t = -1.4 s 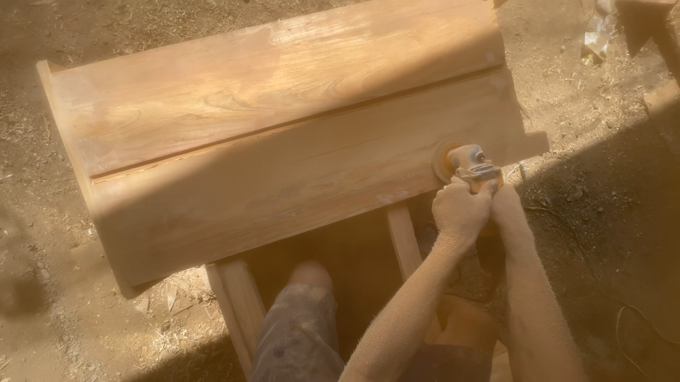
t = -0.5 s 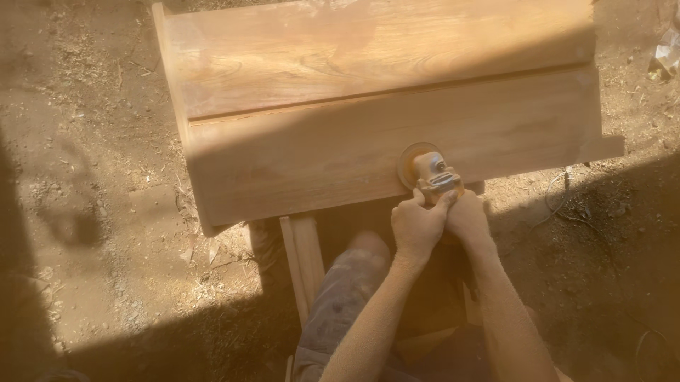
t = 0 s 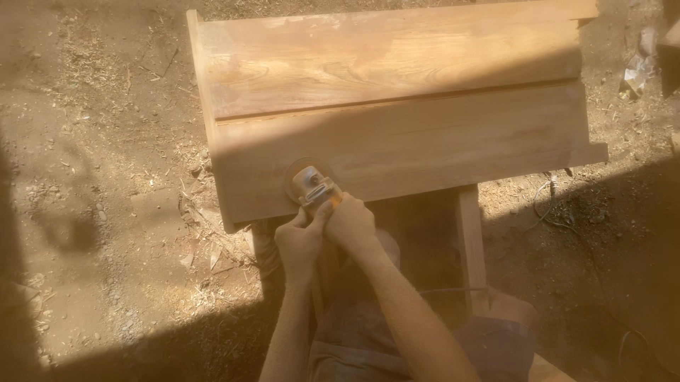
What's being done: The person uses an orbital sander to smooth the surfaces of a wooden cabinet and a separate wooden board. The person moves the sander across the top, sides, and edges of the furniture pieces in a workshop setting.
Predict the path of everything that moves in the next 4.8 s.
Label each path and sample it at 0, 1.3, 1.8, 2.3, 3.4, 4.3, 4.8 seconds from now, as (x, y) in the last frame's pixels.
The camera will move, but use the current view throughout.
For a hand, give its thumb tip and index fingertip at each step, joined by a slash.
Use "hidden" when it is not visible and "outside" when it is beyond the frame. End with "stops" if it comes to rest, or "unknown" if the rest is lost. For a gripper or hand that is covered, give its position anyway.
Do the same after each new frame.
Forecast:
orange and silver disc sander: (318, 191) (321, 198) (416, 178) (432, 174) (455, 171) (474, 169) (487, 163)
left hand: (327, 205)/(322, 197) (332, 211)/(333, 211) (432, 189)/(424, 209) (447, 186)/(438, 212) (471, 181)/(457, 209) (490, 177)/(475, 206) (505, 173)/(489, 202)
right hand: (320, 210)/(338, 207) (328, 219)/(343, 211) (402, 189)/(421, 195) (416, 183)/(434, 181) (439, 180)/(457, 197) (460, 177)/(474, 193) (469, 170)/(482, 187)

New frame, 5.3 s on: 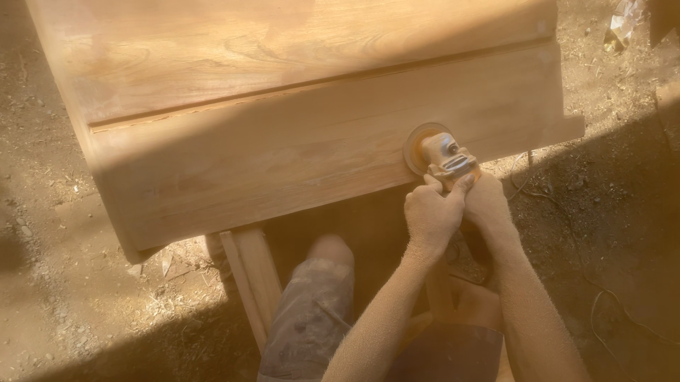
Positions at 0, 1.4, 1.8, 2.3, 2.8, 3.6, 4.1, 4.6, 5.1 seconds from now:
orange and silver disc sander: (453, 163) (526, 157) (542, 167) (415, 162) (530, 160) (487, 170) (532, 178) (477, 169) (527, 179)
left hand: (471, 176)/(454, 209) (547, 169)/(521, 185) (567, 172)/(535, 184) (444, 168)/(429, 164) (563, 162)/(537, 165) (521, 174)/(496, 163) (559, 182)/(529, 174) (503, 177)/(471, 178) (535, 199)/(502, 203)
right hand: (434, 172)/(445, 180) (511, 164)/(507, 177) (548, 158)/(524, 152) (405, 173)/(422, 182) (510, 174)/(518, 187) (466, 181)/(475, 191) (513, 182)/(517, 193) (468, 178)/(473, 173) (508, 195)/(514, 198)

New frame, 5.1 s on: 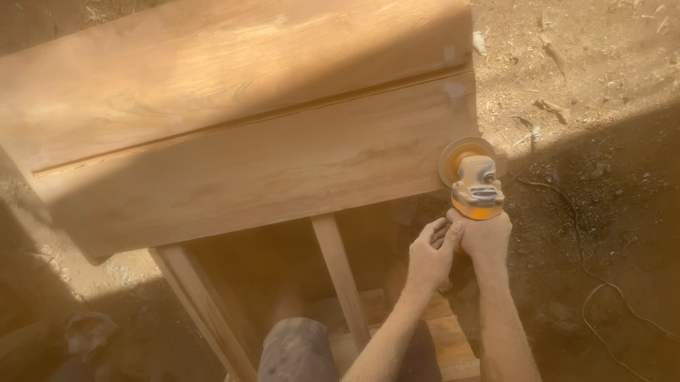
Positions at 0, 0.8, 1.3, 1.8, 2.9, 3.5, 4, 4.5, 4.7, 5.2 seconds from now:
orange and silver disc sander: (478, 194) (326, 228) (252, 246) (188, 256) (348, 215) (441, 191) (453, 177) (283, 211) (241, 226) (169, 228)
left hand: (460, 226)/(445, 218) (320, 244)/(316, 235) (240, 261)/(245, 248) (174, 270)/(187, 260) (348, 230)/(348, 218) (448, 204)/(443, 206) (457, 191)/(443, 204) (283, 223)/(292, 218) (240, 235)/(252, 228) (151, 243)/(176, 234)
right hand: (453, 209)/(470, 209) (315, 242)/(339, 229) (248, 256)/(273, 247) (192, 268)/(210, 242) (344, 225)/(369, 226) (425, 200)/(448, 203) (438, 191)/(455, 191) (267, 221)/(298, 207) (223, 238)/(255, 227) (177, 241)/(196, 220)

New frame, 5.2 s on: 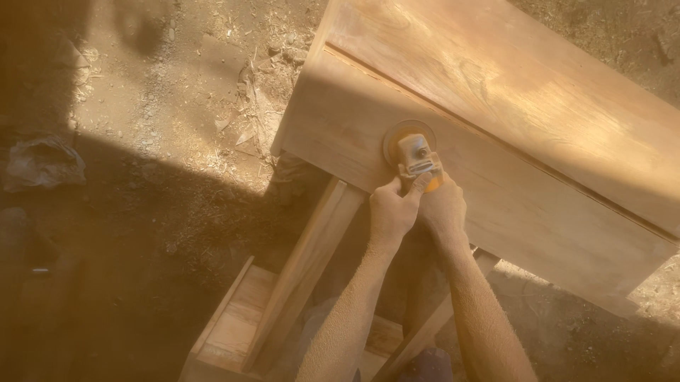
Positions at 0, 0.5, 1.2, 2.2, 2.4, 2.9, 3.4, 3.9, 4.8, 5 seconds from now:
orange and silver disc sander: (420, 166) (370, 134) (335, 145) (566, 277) (605, 293) (590, 250) (505, 198) (428, 173) (516, 229) (478, 213)
left hand: (430, 175)/(421, 176) (375, 143)/(373, 143) (337, 151)/(338, 150) (592, 296)/(575, 288) (629, 311)/(599, 311) (612, 267)/(577, 268) (520, 208)/(503, 206) (437, 183)/(430, 184) (509, 299)/(485, 263) (479, 272)/(455, 243)
right hand: (410, 179)/(426, 174) (359, 154)/(382, 152) (335, 166)/(358, 162) (552, 282)/(557, 286) (587, 293)/(584, 299) (570, 250)/(566, 261) (490, 198)/(494, 207) (420, 188)/(437, 194) (494, 235)/(502, 241) (462, 218)/(476, 219)

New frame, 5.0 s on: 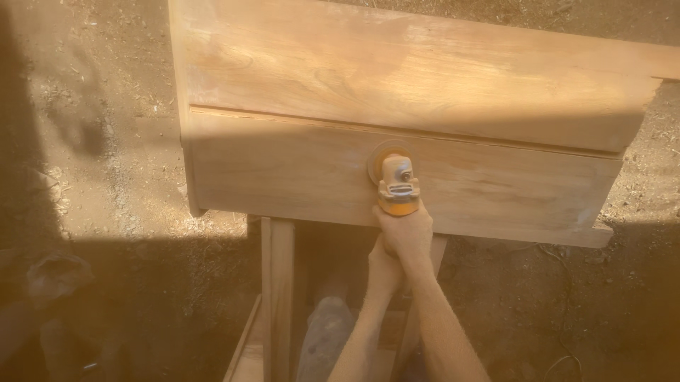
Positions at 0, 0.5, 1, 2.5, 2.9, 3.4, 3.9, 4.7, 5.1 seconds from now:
orange and silver disc sander: (398, 191) (331, 194) (368, 191) (509, 206) (415, 192) (421, 190) (499, 201) (336, 214) (431, 161)
left hand: (418, 246)/(395, 224) (369, 241)/(354, 226) (392, 243)/(382, 231) (505, 260)/(481, 247) (433, 243)/(422, 228) (439, 245)/(428, 232) (497, 254)/(475, 239) (409, 161)/(397, 156) (434, 206)/(419, 189)
right hand: (377, 205)/(398, 198) (315, 217)/(329, 197) (352, 214)/(363, 203) (481, 216)/(485, 215) (400, 209)/(412, 199) (404, 210)/(418, 202) (471, 210)/(474, 208) (373, 180)/(383, 177) (409, 173)/(416, 169)

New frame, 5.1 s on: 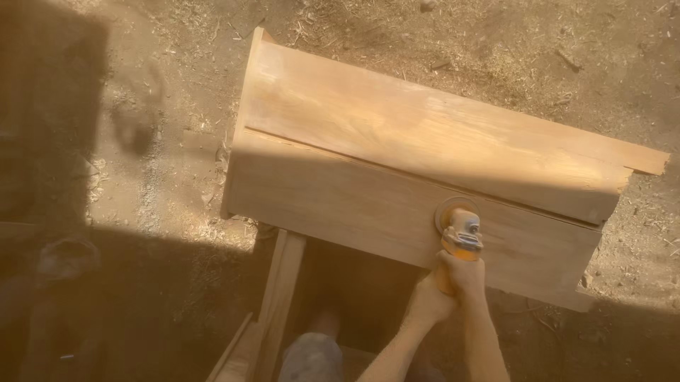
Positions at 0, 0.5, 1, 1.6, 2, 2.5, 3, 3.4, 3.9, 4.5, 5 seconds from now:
orange and silver disc sander: (463, 240) (408, 226) (509, 272) (418, 245) (485, 263) (433, 246) (458, 250) (584, 297) (394, 259) (519, 300) (572, 319)
left hand: (462, 282)/(449, 263) (428, 277)/(418, 264) (505, 327)/(485, 307) (441, 300)/(431, 286) (491, 319)/(479, 306) (448, 299)/(434, 283) (478, 300)/(464, 284) (581, 356)/(550, 331) (459, 313)/(444, 299) (541, 362)/(527, 345) (579, 376)/(560, 351)
right hand: (442, 247)/(448, 244) (395, 246)/(406, 243) (482, 282)/(488, 278) (406, 265)/(420, 252) (465, 275)/(474, 277) (415, 263)/(424, 259) (444, 266)/(453, 257) (553, 307)/(554, 303) (388, 272)/(401, 266) (514, 322)/(522, 310) (555, 331)/(555, 328)

